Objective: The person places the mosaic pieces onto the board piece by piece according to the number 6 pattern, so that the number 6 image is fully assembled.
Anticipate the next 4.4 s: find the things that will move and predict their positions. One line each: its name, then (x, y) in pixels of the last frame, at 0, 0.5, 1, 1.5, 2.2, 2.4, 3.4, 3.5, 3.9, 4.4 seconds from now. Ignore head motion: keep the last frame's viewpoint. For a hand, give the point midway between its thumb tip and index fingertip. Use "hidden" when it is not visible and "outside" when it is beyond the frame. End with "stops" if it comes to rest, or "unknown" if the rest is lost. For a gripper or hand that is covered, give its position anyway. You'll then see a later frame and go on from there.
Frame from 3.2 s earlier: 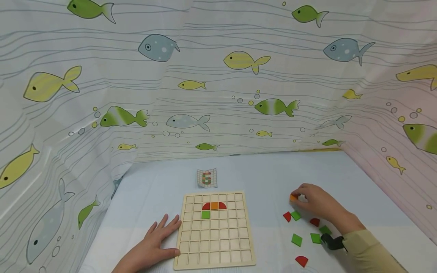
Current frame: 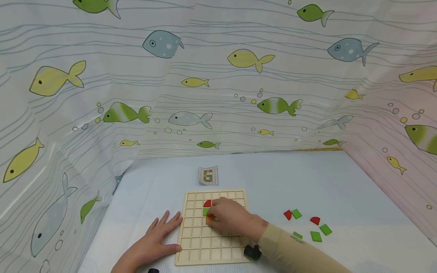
right hand: (205, 224) (201, 226) (204, 224) (218, 222) (246, 222) (255, 221) (288, 214) (289, 215) (292, 216) (293, 215)

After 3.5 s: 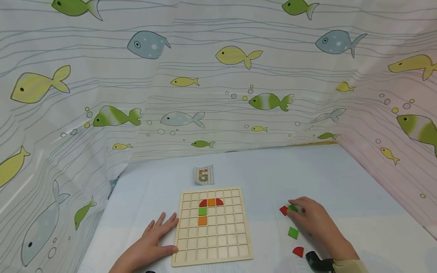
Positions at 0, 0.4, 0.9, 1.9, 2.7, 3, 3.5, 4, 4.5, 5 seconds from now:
green square tile: (292, 209) (292, 208) (293, 207) (266, 201) (240, 203) (233, 208) (223, 212) (216, 218) (211, 221) (211, 221)
right hand: (285, 210) (287, 212) (289, 210) (261, 205) (235, 207) (229, 209) (219, 215) (211, 222) (206, 225) (205, 226)

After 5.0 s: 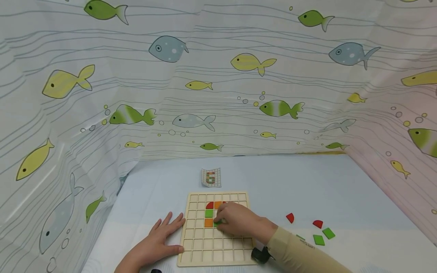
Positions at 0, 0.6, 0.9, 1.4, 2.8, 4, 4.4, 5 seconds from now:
red quarter-circle tile: (290, 218) (290, 218) (290, 218) hidden (290, 215) (289, 215) (278, 213) (256, 213)
right hand: (211, 228) (220, 223) (229, 218) (250, 212) (285, 217) (282, 220) (272, 218) (251, 217)

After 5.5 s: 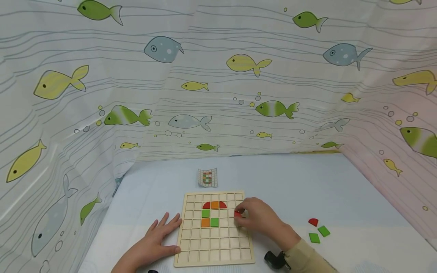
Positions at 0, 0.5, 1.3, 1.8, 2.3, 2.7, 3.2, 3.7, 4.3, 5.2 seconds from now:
red quarter-circle tile: (238, 215) (228, 219) (223, 222) stops
right hand: (233, 218) (222, 222) (216, 226) (220, 227) (241, 223) (254, 223) (270, 220) (289, 221) (306, 238) (304, 238)

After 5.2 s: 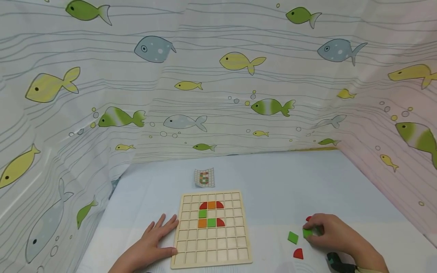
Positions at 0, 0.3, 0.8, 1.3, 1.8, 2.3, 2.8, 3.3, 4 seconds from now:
green square tile: (308, 232) (300, 225) (280, 221) (261, 218) (244, 221) (229, 227) (223, 232) stops
right hand: (302, 237) (295, 230) (277, 225) (257, 222) (240, 224) (223, 231) (216, 235) (214, 236) (225, 235)

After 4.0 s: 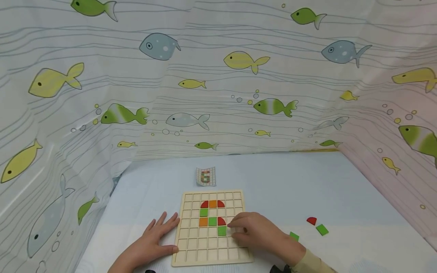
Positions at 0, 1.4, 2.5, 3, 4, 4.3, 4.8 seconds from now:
red quarter-circle tile: (312, 221) (312, 221) (303, 220) (301, 219) (288, 219) (273, 224) (247, 231)
right hand: (226, 233) (293, 218) (299, 223) (295, 224) (282, 223) (267, 226) (242, 233)

